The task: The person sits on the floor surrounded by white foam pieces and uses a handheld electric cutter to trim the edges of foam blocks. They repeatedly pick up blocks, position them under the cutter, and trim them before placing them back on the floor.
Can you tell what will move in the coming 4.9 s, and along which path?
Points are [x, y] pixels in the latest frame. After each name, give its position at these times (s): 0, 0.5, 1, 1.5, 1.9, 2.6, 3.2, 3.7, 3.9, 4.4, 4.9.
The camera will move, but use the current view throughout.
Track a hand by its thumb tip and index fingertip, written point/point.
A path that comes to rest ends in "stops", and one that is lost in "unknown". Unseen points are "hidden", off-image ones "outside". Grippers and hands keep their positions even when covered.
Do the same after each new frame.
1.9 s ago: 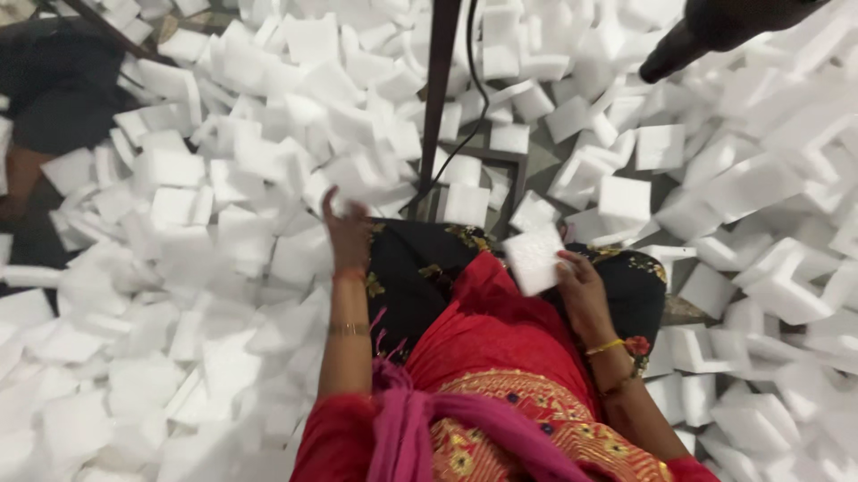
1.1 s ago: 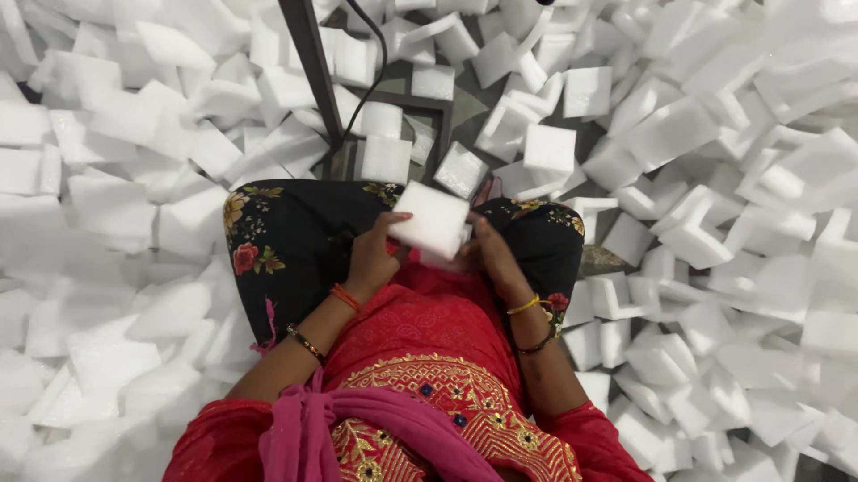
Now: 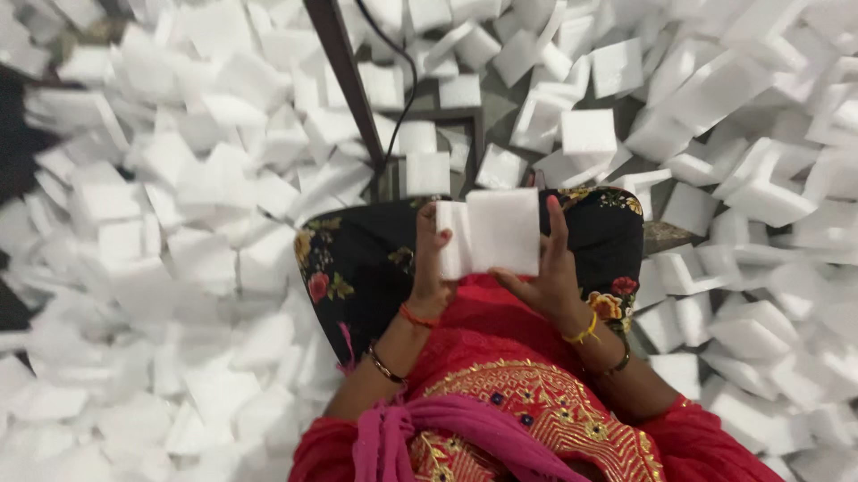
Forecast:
white foam square: [452, 240] [445, 210] [457, 186] outside [515, 7] [458, 207] [449, 187] outside outside [485, 75] [461, 175]
L-shaped white foam piece: [504, 232] [491, 231] [498, 200] outside [565, 14] [502, 203] [491, 182] outside outside [534, 75] [511, 179]
left hand: [453, 225]/[447, 201] [451, 221]/[440, 185] [433, 197]/[454, 146] outside outside [497, 257]/[442, 164] [447, 192]/[448, 144] outside outside [484, 79]/[484, 20] [482, 227]/[458, 170]
right hand: [488, 271]/[539, 203] [473, 275]/[540, 198] [485, 243]/[544, 166] outside [557, 37]/outside [504, 246]/[538, 157] [488, 234]/[537, 159] outside outside [522, 119]/[591, 42] [507, 269]/[566, 206]

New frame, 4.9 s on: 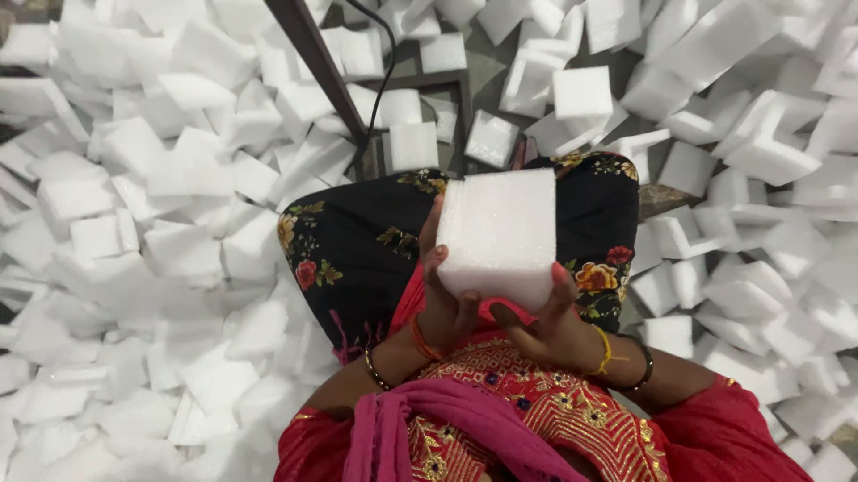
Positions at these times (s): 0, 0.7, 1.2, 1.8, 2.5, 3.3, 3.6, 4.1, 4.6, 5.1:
white foam square: [450, 234] [451, 279] [428, 259] hidden hidden hidden hidden hidden hidden hidden
L-shaped white foam piece: [501, 237] [481, 251] [463, 236] hidden hidden hidden hidden hidden hidden hidden
white foam square: [413, 146] [413, 146] [413, 146] [413, 146] [380, 158] [453, 178] [443, 216] [415, 207] [416, 202] [418, 258]
L-shaped white foam piece: hidden hidden hidden hidden hidden [319, 180] [405, 228] [448, 246] [463, 203] [479, 231]
left hand: [473, 292]/[446, 238] [416, 234]/[477, 237] [421, 247]/[443, 235] [310, 194]/[302, 189] [308, 194]/[294, 189] [337, 195]/[317, 192] [420, 250]/[408, 227] [421, 234]/[405, 206] [425, 223]/[397, 209] [383, 213]/[431, 228]
right hand: [502, 316]/[557, 266] [497, 249]/[494, 196] [485, 246]/[483, 197] [707, 176]/[744, 146] [401, 174]/[392, 141] [468, 192]/[473, 176] [454, 240]/[444, 216] [452, 229]/[448, 209] [457, 220]/[481, 174] [457, 268]/[440, 237]

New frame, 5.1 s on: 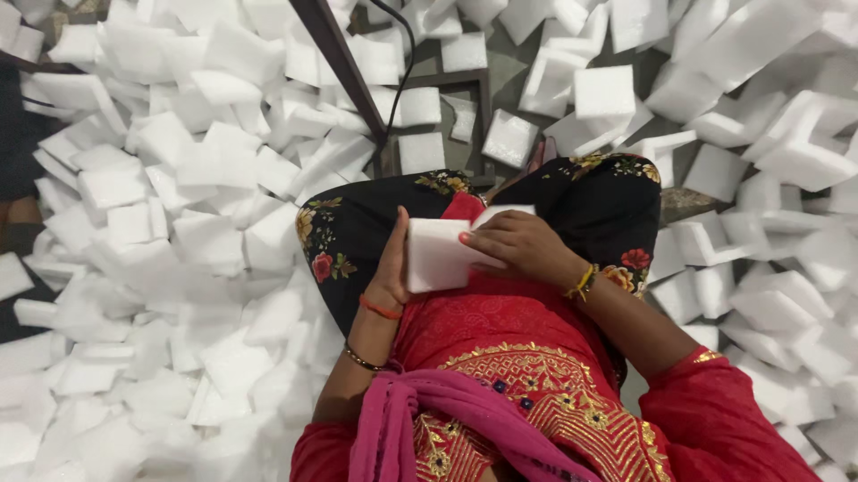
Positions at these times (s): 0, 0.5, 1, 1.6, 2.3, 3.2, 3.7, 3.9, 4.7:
white foam square: [436, 254] [435, 220] [438, 210] [461, 147] outside [453, 193] [451, 203] [451, 203] outside
L-shaped white foam piece: [499, 228] [493, 207] [483, 226] [499, 160] outside [495, 191] [493, 199] [493, 200] outside
left hand: [400, 207]/[449, 222] [424, 236]/[416, 181] [445, 249]/[426, 187] [440, 149]/[449, 101] outside [464, 216]/[436, 148] [447, 209]/[449, 163] [445, 209]/[450, 162] outside
right hand: [475, 265]/[458, 234] [489, 253]/[530, 164] [480, 270]/[530, 187] [503, 173]/[528, 114] outside [513, 251]/[554, 162] [502, 252]/[539, 182] [499, 255]/[540, 182] outside

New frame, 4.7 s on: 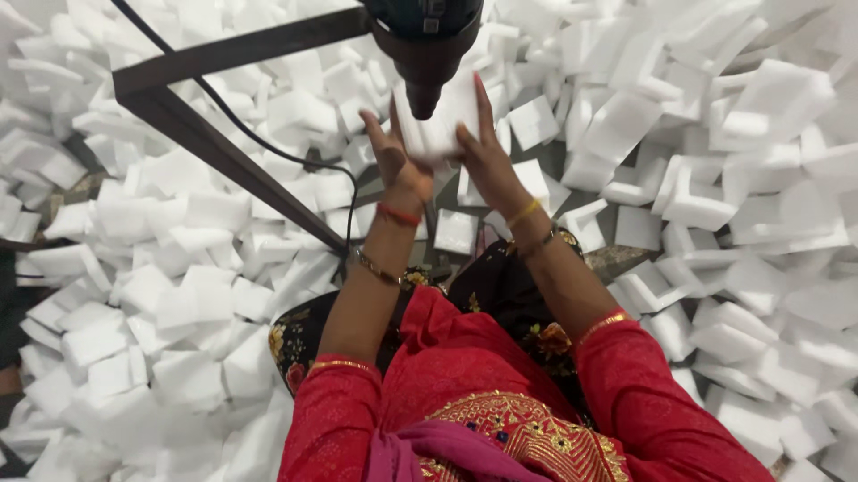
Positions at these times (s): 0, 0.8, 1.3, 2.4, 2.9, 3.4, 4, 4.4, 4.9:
white foam square: [410, 127] [434, 320] [412, 398] hidden hidden hidden hidden hidden hidden
L-shaped white foam piece: [450, 118] [479, 317] [453, 388] hidden hidden hidden hidden hidden hidden
L-shaped white foam piece: hidden hidden hidden hidden [262, 264] [407, 320] [496, 301] [417, 291] [423, 306]
white foam square: hidden hidden hidden hidden hidden hidden hidden [279, 283] [381, 327]
left hand: [361, 112]/[403, 82] [439, 345]/[436, 300] [436, 430]/[420, 407] [336, 278]/[321, 273] [274, 285]/[267, 278] [352, 360]/[360, 344] [290, 304]/[272, 291] [294, 306]/[283, 292] [380, 333]/[371, 314]
right hand: [454, 130]/[479, 78] [491, 384]/[517, 324] [500, 448]/[507, 377] [671, 237]/[667, 224] [547, 315]/[532, 276] [436, 339]/[425, 323] [516, 320]/[510, 310] [441, 301]/[437, 303] [445, 328]/[455, 302]

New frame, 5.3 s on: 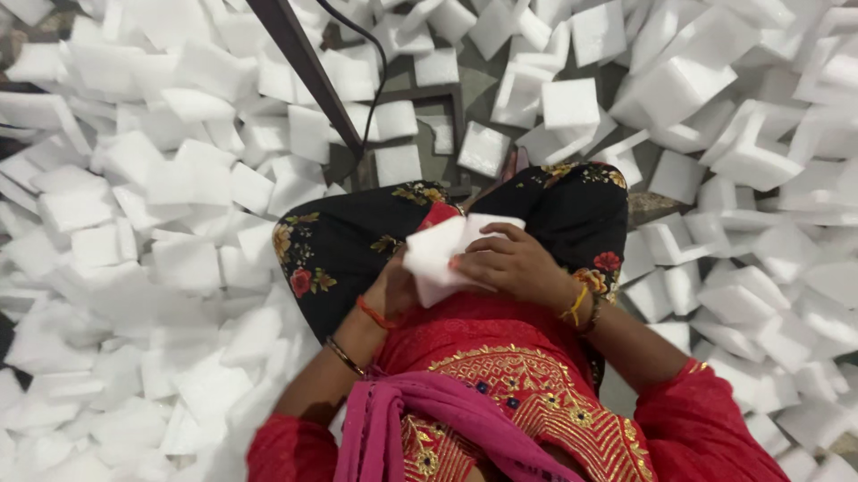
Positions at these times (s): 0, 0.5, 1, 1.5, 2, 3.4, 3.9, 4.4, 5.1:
L-shaped white foam piece: [485, 237] [508, 237] [489, 238] [487, 237] [515, 44] [496, 217] [491, 218] [510, 77] [525, 15]
white foam square: [432, 260] [441, 233] [440, 229] [443, 213] [462, 31] [452, 224] [445, 221] [464, 77] [469, 19]
left hand: [428, 236]/[455, 238] [428, 235]/[442, 194] [438, 243]/[431, 189] [440, 234]/[436, 182] [425, 23]/outside [475, 253]/[438, 180] [458, 235]/[441, 183] [414, 50]/[458, 28] outside
right hand: [468, 286]/[450, 258] [489, 282]/[532, 218] [478, 276]/[537, 198] [477, 283]/[540, 203] [527, 72]/outside [507, 272]/[545, 187] [500, 267]/[544, 190] [511, 91]/[556, 29] [520, 50]/outside

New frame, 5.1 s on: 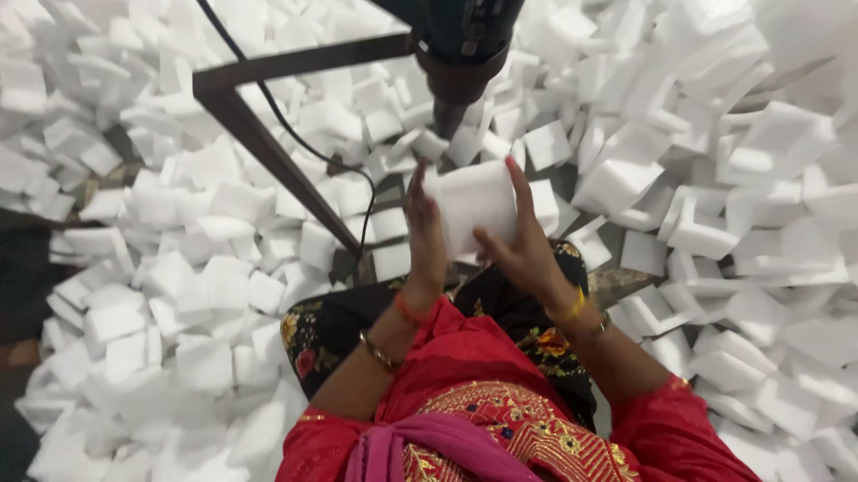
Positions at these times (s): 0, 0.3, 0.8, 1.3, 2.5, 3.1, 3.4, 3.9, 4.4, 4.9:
L-shaped white foam piece: [476, 206] [477, 285] [473, 293] [467, 311] hidden hidden hidden hidden hidden hidden
white foam square: [434, 212] [435, 287] [427, 300] [427, 321] hidden hidden hidden hidden hidden hidden
white foam square: hidden hidden hidden hidden [191, 395] [381, 342] [463, 326] [480, 318] [460, 331] [426, 310]
L-shaped white foam piece: hidden hidden hidden hidden hidden hidden hidden [228, 296] [416, 344] [462, 317]
left hand: [423, 196]/[428, 165] [441, 315]/[427, 270] [425, 340]/[413, 308] [453, 362]/[410, 310] [204, 388]/[148, 395] [373, 357]/[375, 359] [311, 295]/[303, 293] [227, 329]/[199, 299] [396, 360]/[407, 337] [461, 361]/[420, 317]
right hand: [476, 230]/[513, 158] [486, 343]/[522, 288] [486, 362]/[480, 341] [481, 360]/[518, 303] [704, 270]/[708, 253] [448, 343]/[441, 305] [469, 333]/[466, 311] [486, 323]/[483, 305] [475, 345]/[474, 324] [454, 364]/[457, 323]

